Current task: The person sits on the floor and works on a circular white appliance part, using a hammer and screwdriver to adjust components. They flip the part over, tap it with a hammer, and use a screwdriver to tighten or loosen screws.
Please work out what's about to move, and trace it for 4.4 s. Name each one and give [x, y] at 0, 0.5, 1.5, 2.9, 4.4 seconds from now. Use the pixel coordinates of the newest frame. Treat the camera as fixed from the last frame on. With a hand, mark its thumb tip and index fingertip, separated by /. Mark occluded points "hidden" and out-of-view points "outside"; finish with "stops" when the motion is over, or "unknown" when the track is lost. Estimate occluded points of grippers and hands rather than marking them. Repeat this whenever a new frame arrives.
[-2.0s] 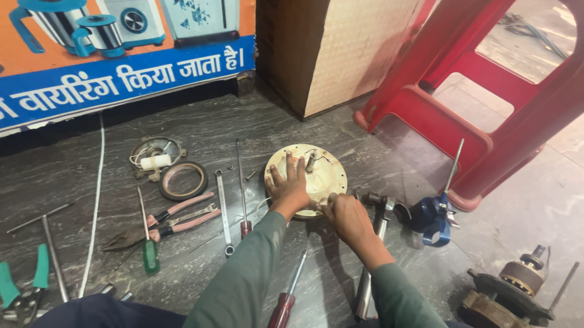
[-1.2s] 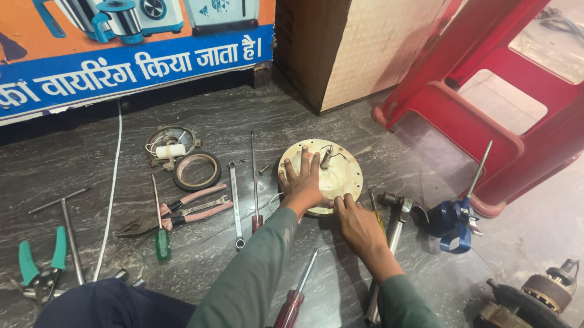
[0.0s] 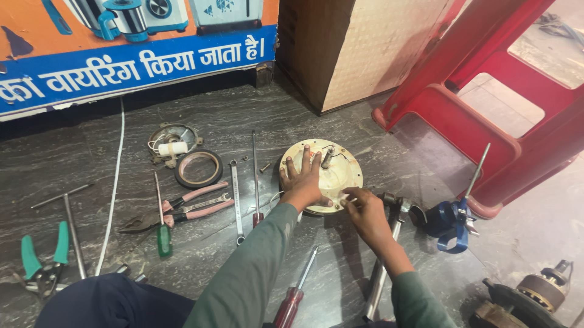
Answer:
large screwdriver with thick red handle: [296, 292] [296, 292] [296, 292] [296, 292] [306, 270]
right hand: [342, 203]/[344, 197] [335, 204]/[338, 202] [345, 202]/[348, 204] [335, 204]/[343, 209] [304, 303]/[291, 292]

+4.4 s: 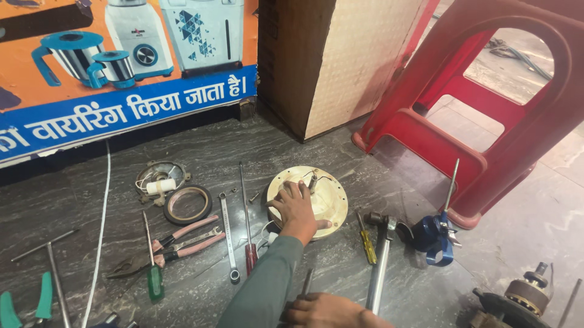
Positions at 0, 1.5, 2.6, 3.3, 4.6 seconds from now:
large screwdriver with thick red handle: [302, 299] [363, 195] [350, 189] [354, 190] [354, 195]
left hand: [332, 227]/[300, 181] [325, 221]/[338, 210] [306, 245]/[328, 191] [317, 242]/[330, 191] [319, 243]/[327, 194]
right hand: outside/[290, 323] [351, 196]/[354, 192] [351, 180]/[357, 156] [352, 176]/[353, 158] [353, 179]/[367, 177]

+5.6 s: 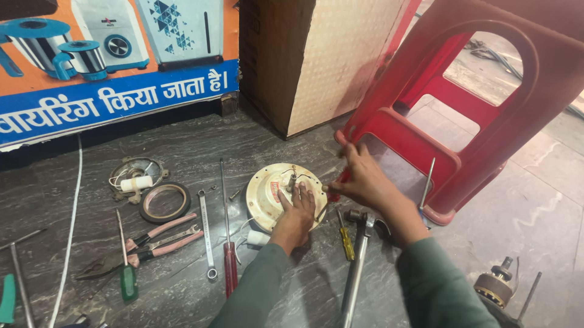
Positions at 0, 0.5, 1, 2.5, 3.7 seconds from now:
large screwdriver with thick red handle: [336, 190] [332, 190] [328, 191] [317, 191] [330, 194]
right hand: [337, 182]/[350, 176] [331, 178]/[339, 152] [326, 180]/[336, 171] [319, 176]/[323, 154] [330, 156]/[327, 175]

